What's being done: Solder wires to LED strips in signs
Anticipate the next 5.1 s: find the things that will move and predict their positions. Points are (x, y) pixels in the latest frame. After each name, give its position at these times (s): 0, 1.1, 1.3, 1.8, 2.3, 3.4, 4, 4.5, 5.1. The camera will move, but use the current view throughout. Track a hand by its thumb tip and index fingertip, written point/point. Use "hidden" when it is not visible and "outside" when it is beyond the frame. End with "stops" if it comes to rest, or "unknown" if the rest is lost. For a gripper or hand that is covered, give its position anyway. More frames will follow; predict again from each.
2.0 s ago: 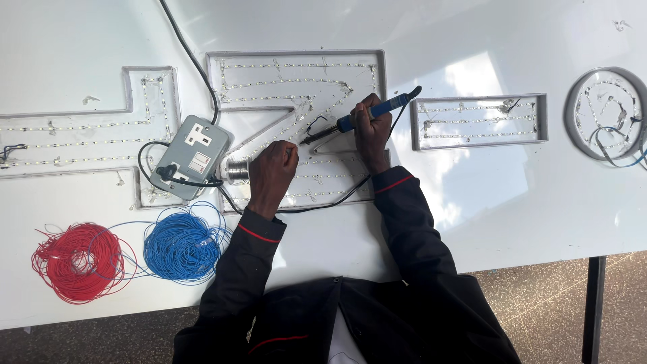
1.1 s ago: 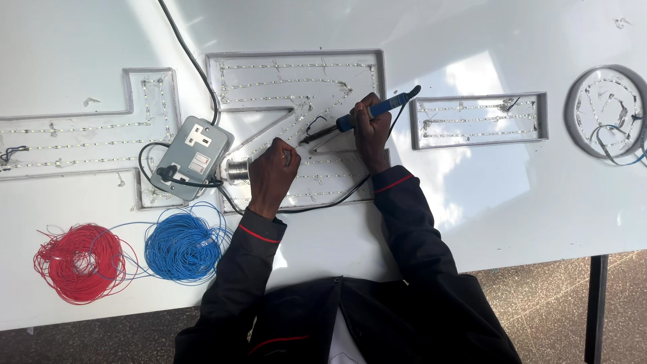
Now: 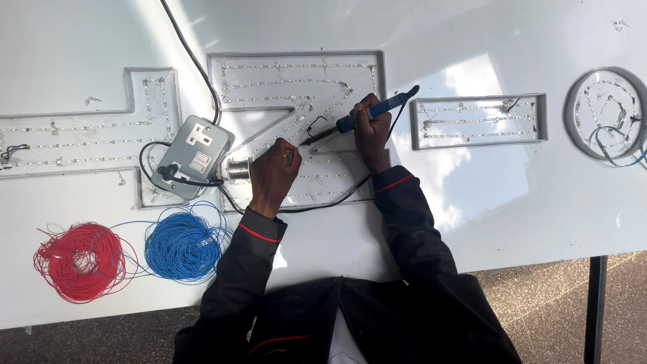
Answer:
blue soldering iron: (360, 117) (400, 108) (399, 108) (398, 105) (399, 106) (377, 117) (356, 115) (336, 113) (346, 100)
white spool of solder wire: (238, 170) (253, 172) (256, 173) (286, 89) (291, 68) stops
short dark wire lead: (315, 121) (315, 121) (315, 121) (315, 121) (315, 121) (298, 136) (293, 137) (295, 133) (297, 133)
left hand: (295, 151)/(291, 154) (283, 164)/(278, 148) (248, 186)/(260, 174) (295, 99)/(287, 68) (279, 99)/(265, 64) (288, 147)/(290, 147) (287, 144)/(288, 145) (293, 139)/(288, 142) (295, 144)/(291, 147)
right hand: (357, 102)/(351, 112) (424, 93)/(410, 101) (424, 92)/(410, 101) (424, 93)/(408, 98) (423, 92)/(407, 98) (395, 96)/(385, 108) (371, 94)/(357, 107) (353, 103)/(339, 111) (366, 89)/(351, 97)

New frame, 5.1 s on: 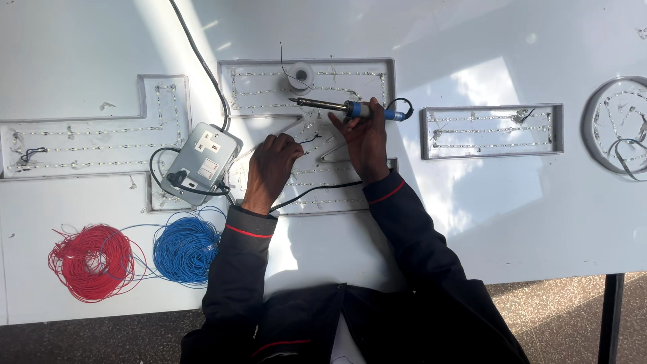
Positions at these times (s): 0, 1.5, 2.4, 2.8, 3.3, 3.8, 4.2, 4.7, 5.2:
blue soldering iron: (354, 109) (362, 126) (361, 125) (362, 125) (372, 123) (387, 120) (391, 118) stops
left hand: (302, 152)/(298, 155) (302, 151)/(298, 154) (303, 152)/(298, 154) (302, 152)/(298, 155) (302, 151)/(299, 153) (302, 152)/(297, 155) (301, 153)/(298, 155) (298, 139)/(303, 132) (314, 146)/(313, 147)
right hand: (375, 99)/(359, 106) (369, 106)/(360, 118) (369, 105)/(359, 117) (371, 105)/(361, 116) (385, 104)/(375, 114) (407, 100)/(398, 108) (413, 98)/(402, 108) stops

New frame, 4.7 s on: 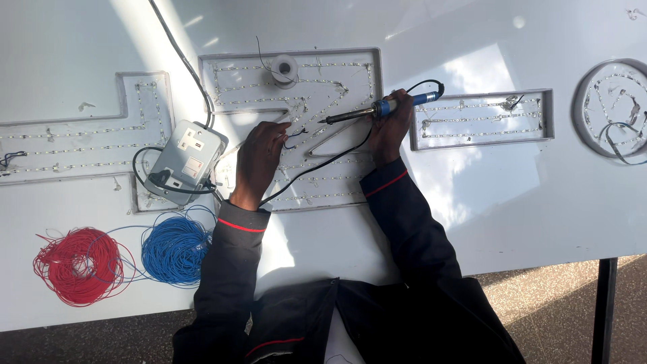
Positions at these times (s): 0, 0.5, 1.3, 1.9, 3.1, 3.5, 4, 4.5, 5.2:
blue soldering iron: (382, 108) (381, 107) (382, 108) (379, 109) (355, 119) stops
left hand: (286, 133)/(290, 125) (303, 140)/(302, 141) (291, 149)/(293, 149) (294, 131)/(298, 132) (292, 151)/(290, 153) stops
right hand: (403, 87)/(392, 99) (402, 87)/(391, 97) (401, 89)/(392, 99) (399, 87)/(389, 99) (359, 101)/(351, 112) stops

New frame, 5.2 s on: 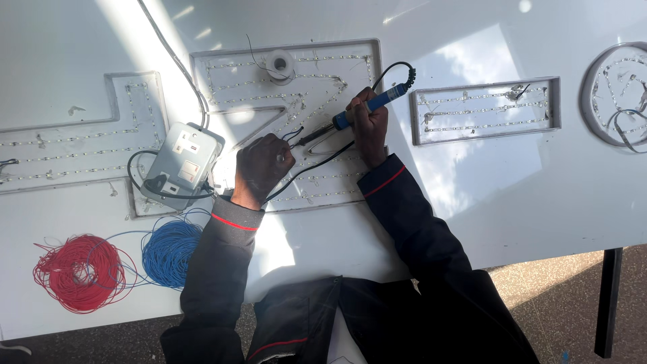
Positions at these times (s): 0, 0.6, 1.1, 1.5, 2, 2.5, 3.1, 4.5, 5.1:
blue soldering iron: (351, 116) (350, 117) (357, 114) (360, 110) (361, 110) (365, 109) (368, 108) (387, 130) (388, 129)
left hand: (288, 152)/(287, 151) (286, 152)/(285, 154) (286, 150)/(285, 154) (284, 149)/(285, 152) (282, 150)/(284, 150) (281, 151)/(283, 146) (281, 151)/(283, 149) (189, 189)/(133, 182) (189, 198)/(135, 179)
right hand: (356, 96)/(349, 107) (357, 96)/(349, 107) (366, 93)/(359, 104) (373, 90)/(366, 100) (376, 90)/(372, 97) (380, 89)/(375, 98) (383, 87)/(377, 96) (415, 114)/(395, 123) (416, 113)/(394, 123)

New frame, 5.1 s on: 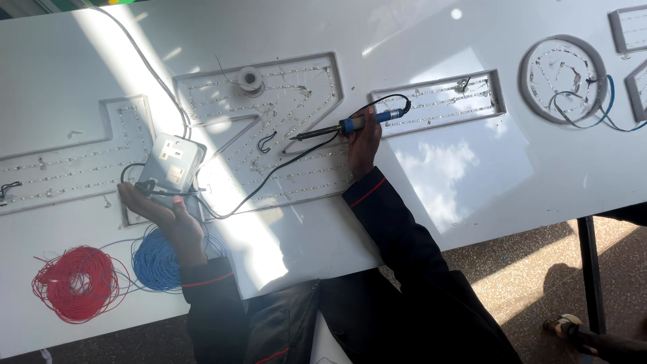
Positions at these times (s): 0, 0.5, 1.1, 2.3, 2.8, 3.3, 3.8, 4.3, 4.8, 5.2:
blue soldering iron: (350, 125) (357, 124) (448, 171) (566, 111) (569, 76) (525, 62) (519, 68) stops
white spool of solder wire: (250, 80) (250, 80) (250, 80) (250, 80) (250, 80) (250, 80) (250, 80) (245, 89) (440, 149) (406, 156)
grey double socket extension box: (170, 170) (176, 169) (154, 206) (387, 212) (423, 200) (440, 196) stops
left hand: (171, 196)/(123, 184) (191, 185)/(132, 185) (168, 227)/(128, 229) (382, 235)/(348, 200) (411, 216)/(382, 188) (468, 185)/(451, 171) (309, 108)/(293, 102) (251, 85)/(233, 84) (442, 152)/(422, 137) (405, 160)/(389, 153)
right hand: (372, 108)/(354, 120) (379, 109)/(360, 118) (478, 171)/(460, 167) (591, 108)/(571, 109) (584, 75)/(576, 80) (542, 54)/(528, 53) (536, 61)/(521, 59) (541, 63)/(530, 65) (536, 64)/(522, 60) (534, 62)/(522, 58)

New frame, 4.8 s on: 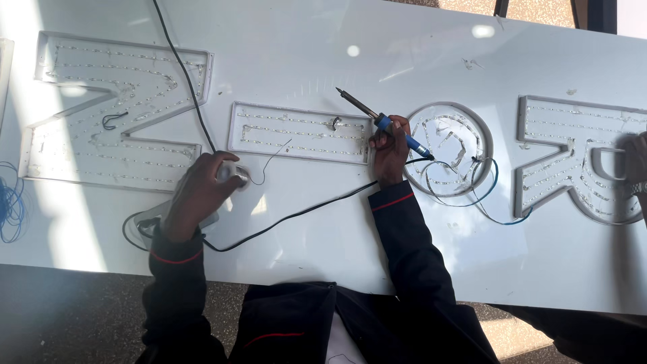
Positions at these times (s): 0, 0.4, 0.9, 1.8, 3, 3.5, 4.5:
left hand: (239, 178)/(237, 158) (240, 178)/(226, 166) (288, 163)/(289, 157) (292, 156)/(291, 155) (304, 119)/(305, 122) (323, 114)/(322, 105) (333, 125)/(335, 120)
right hand: (397, 122)/(390, 116) (397, 121)/(391, 113) (396, 121)/(390, 113) (396, 120)/(389, 113) (400, 122)/(394, 119) (396, 124)/(398, 122) (405, 124)/(403, 125)

